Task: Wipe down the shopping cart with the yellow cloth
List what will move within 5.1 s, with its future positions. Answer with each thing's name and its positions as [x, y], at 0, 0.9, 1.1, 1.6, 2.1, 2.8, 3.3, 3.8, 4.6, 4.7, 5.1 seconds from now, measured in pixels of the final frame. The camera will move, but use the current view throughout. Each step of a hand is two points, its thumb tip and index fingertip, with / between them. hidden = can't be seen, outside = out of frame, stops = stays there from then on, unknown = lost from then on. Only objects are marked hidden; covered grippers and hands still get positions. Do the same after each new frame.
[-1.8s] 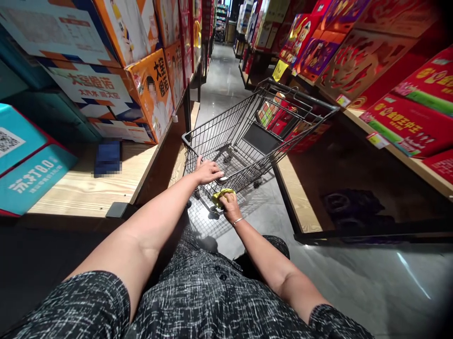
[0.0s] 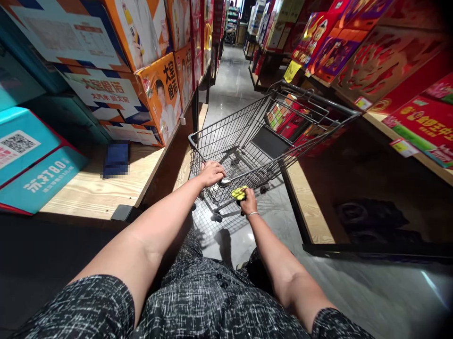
black wire shopping cart: [256, 143] [253, 144] [256, 144] [257, 150] [275, 164] [275, 169] [273, 168] [276, 170] [277, 168] [276, 167] [282, 168]
yellow cloth: [239, 193] [269, 160] [270, 157] [260, 165] [256, 169] [246, 179] [233, 195] [247, 194] [262, 190] [251, 198] [248, 201]
left hand: [222, 175]/[226, 179] [226, 178]/[229, 171] [240, 188]/[241, 174] [230, 189]/[234, 173] [220, 172]/[213, 176] [223, 171]/[221, 176] [223, 171]/[223, 174] [215, 183]/[222, 173] [220, 184]/[221, 173] stops
right hand: [243, 201]/[240, 194] [270, 172]/[262, 161] [268, 168]/[259, 162] [263, 172]/[255, 167] [257, 182]/[247, 169] [240, 193]/[232, 183] [228, 203]/[223, 199] [243, 202]/[236, 195] [262, 202]/[258, 190] [254, 210]/[248, 200] [256, 206]/[249, 198]

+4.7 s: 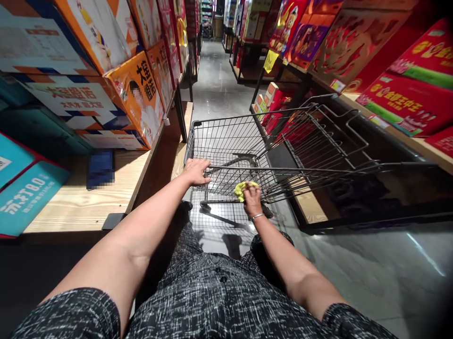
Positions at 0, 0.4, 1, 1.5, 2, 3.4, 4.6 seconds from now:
black wire shopping cart: [262, 155] [268, 155] [271, 153] [262, 149] [256, 147] [257, 148] [248, 145]
yellow cloth: [244, 189] [241, 192] [244, 185] [238, 176] [233, 183] [271, 168] [303, 154]
left hand: [211, 180]/[210, 168] [211, 179]/[210, 169] [215, 168]/[211, 165] [208, 154]/[201, 159] [204, 152]/[198, 157] [209, 154]/[211, 149] [225, 148]/[222, 154]
right hand: [248, 200]/[241, 191] [249, 196]/[242, 189] [244, 191]/[238, 187] [241, 180]/[236, 177] [235, 188]/[231, 187] [275, 173]/[269, 166] [299, 163]/[299, 154]

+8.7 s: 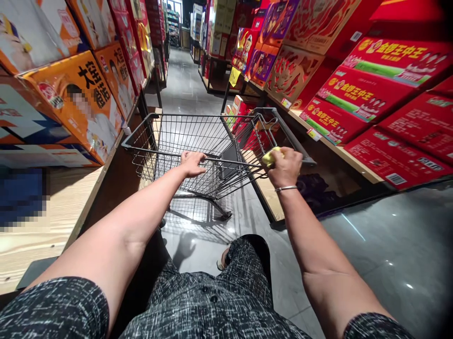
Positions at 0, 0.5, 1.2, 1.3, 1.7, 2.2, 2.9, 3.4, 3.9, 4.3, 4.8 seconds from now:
black wire shopping cart: [208, 153] [207, 155] [204, 156] [204, 156] [199, 157] [194, 157] [196, 158] [195, 157] [195, 157] [197, 158] [201, 160]
yellow cloth: [271, 156] [310, 155] [296, 168] [295, 172] [272, 183] [253, 191] [244, 146] [257, 141] [268, 136] [259, 151] [223, 207]
left hand: [206, 169]/[207, 160] [210, 169]/[210, 160] [206, 175]/[207, 149] [203, 175]/[204, 148] [209, 176]/[208, 156] [207, 163]/[206, 166] [195, 165]/[194, 171] [192, 166]/[192, 171] [192, 165]/[192, 169] [191, 164]/[192, 162] [187, 163]/[190, 160]
right hand: [271, 163]/[266, 156] [316, 163]/[308, 153] [306, 175]/[296, 168] [305, 178]/[294, 171] [282, 192]/[270, 180] [251, 205]/[247, 208] [248, 147]/[242, 145] unknown

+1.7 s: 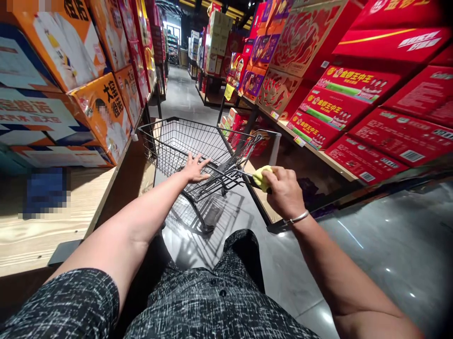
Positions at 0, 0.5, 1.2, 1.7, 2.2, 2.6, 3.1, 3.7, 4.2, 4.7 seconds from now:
black wire shopping cart: [201, 158] [197, 157] [198, 160] [197, 159] [197, 159] [198, 160] [202, 162] [204, 161] [206, 159] [218, 154]
yellow cloth: [263, 177] [247, 182] [239, 149] [249, 145] [259, 141] [251, 152] [223, 193] [203, 186] [243, 170] [216, 172]
left hand: [209, 176]/[208, 158] [207, 164]/[206, 167] [197, 166]/[196, 172] [194, 166]/[194, 171] [194, 166]/[194, 170] [193, 165]/[194, 164] [190, 164]/[192, 162] [194, 165]/[197, 173] [193, 161]/[192, 167] [207, 184]/[204, 163]
right hand: [271, 184]/[261, 175] [245, 193]/[242, 197] [242, 149]/[237, 148] unknown

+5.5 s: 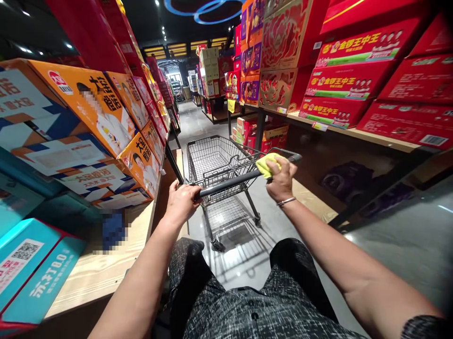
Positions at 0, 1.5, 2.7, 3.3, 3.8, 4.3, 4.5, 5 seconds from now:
black wire shopping cart: [221, 172] [220, 169] [216, 173] [218, 172] [218, 168] [227, 172] [237, 172] [244, 187]
yellow cloth: [268, 164] [257, 171] hidden [254, 169] [246, 170] [237, 176] [226, 178] [226, 173]
left hand: [200, 198]/[202, 193] [234, 192]/[232, 175] [236, 197]/[235, 179] [262, 188]/[247, 190] [257, 193]/[247, 193] [224, 196]/[223, 194] [204, 195]/[209, 186] [184, 171]/[181, 181]
right hand: [271, 175]/[264, 162] [262, 176]/[252, 172] unknown

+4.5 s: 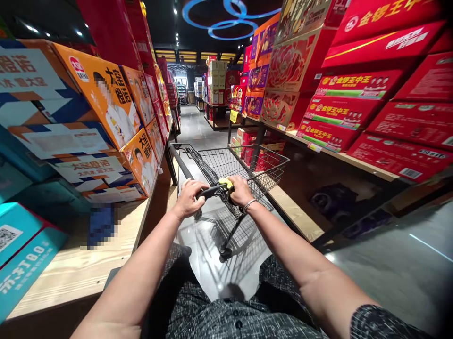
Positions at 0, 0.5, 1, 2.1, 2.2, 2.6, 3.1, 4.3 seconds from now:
black wire shopping cart: [237, 179] [242, 195] [240, 208] [232, 205] [230, 205] [225, 203] [229, 199] [231, 197]
yellow cloth: [226, 184] [226, 179] [213, 191] [198, 185] [200, 175] [198, 181] [204, 157] [230, 189]
left hand: [203, 198]/[209, 190] [186, 172]/[181, 181] [180, 170]/[179, 172] [174, 171]/[169, 157] [177, 170]/[171, 156] [188, 178]/[180, 164] [190, 178]/[186, 167] [191, 174]/[189, 171]
right hand: [233, 192]/[224, 183] [233, 186]/[224, 178] [221, 198]/[211, 189] [200, 189]/[196, 185] [202, 180]/[198, 176] [201, 187]/[194, 186] [203, 160]/[199, 158] [233, 193]/[228, 191]

